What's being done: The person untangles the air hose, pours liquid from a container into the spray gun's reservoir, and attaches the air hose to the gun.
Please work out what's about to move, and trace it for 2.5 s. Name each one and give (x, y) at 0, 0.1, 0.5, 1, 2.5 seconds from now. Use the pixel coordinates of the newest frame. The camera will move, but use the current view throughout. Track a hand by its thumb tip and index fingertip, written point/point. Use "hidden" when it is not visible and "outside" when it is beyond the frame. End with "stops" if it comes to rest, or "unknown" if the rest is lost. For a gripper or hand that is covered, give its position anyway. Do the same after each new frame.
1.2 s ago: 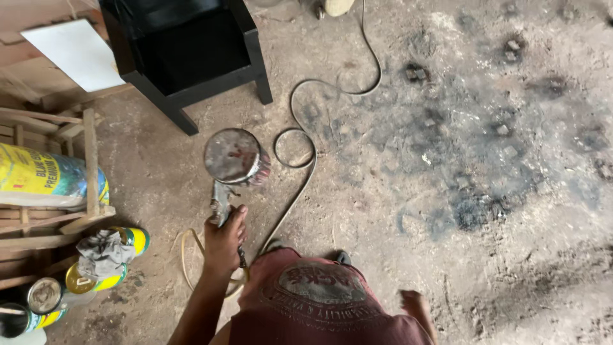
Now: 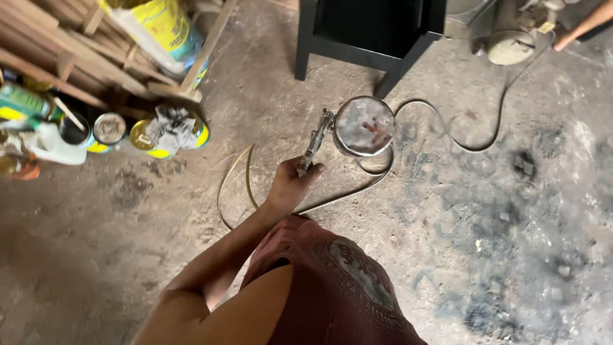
metal spray gun with round paint cup: (345, 131) (334, 138) (305, 131) (301, 132) (316, 168)
left hand: (320, 169)/(314, 180) (312, 171)/(305, 183) (288, 174)/(280, 189) (284, 173)/(280, 187) (306, 195)/(296, 204)
right hand: (386, 293)/(385, 301) (378, 279)/(378, 287) (371, 271)/(374, 275) (374, 261)/(379, 260) (308, 182)/(317, 141)

